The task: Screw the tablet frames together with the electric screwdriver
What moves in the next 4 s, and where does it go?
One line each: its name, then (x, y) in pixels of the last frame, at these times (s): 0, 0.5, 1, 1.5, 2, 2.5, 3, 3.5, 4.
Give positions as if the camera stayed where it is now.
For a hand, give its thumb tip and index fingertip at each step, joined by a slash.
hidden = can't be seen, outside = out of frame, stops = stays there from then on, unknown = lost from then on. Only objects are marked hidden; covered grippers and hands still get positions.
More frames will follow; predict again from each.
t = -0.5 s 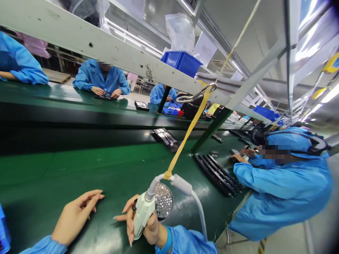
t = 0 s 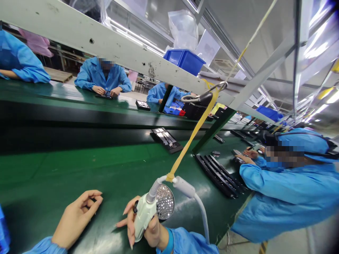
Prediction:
white electric screwdriver: (144, 216) (144, 216) (145, 215) (144, 213) (189, 180) (183, 185) (179, 183) (179, 184) (177, 185)
left hand: (103, 200)/(100, 196) (105, 200)/(98, 199) (102, 201)/(99, 202) (99, 200)/(100, 201) (106, 203)/(104, 205) stops
right hand: (158, 224)/(127, 212) (156, 221)/(126, 211) (158, 225)/(128, 213) (155, 220)/(126, 212) (208, 186)/(175, 179) (196, 194)/(167, 179) (192, 191)/(165, 179) (191, 192)/(165, 181) (188, 193)/(162, 183)

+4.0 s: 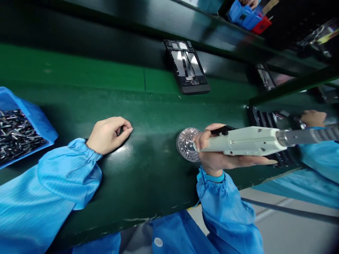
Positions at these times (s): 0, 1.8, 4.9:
white electric screwdriver: (241, 142) (257, 197) (275, 155)
black tablet frame with silver battery: hidden (102, 181) (137, 167)
left hand: (132, 129)/(130, 131) (126, 178)/(110, 150) (63, 131)/(58, 130)
right hand: (267, 162)/(208, 129) outside/(199, 157) (315, 169)/(232, 136)

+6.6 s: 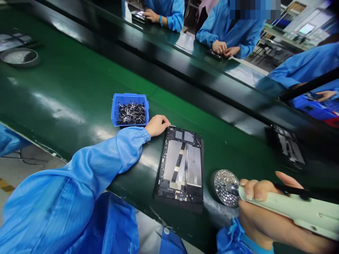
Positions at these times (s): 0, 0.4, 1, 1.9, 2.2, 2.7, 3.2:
white electric screwdriver: (294, 210) (262, 155) (199, 115) (195, 117) (313, 177) (325, 211) (333, 212)
black tablet frame with silver battery: (182, 166) (182, 166) (182, 166) (182, 166) (182, 166) (188, 174) (188, 175)
left hand: (169, 124)/(168, 127) (171, 128)/(170, 130) (172, 134)/(169, 139) (172, 134)/(169, 139) (173, 135)/(167, 140) (177, 139)/(172, 135) (175, 174)/(162, 174)
right hand: (292, 189)/(281, 177) (293, 168)/(222, 130) (216, 118)/(184, 109) (215, 120)/(184, 110) outside/(271, 150) outside/(307, 190) outside/(303, 187)

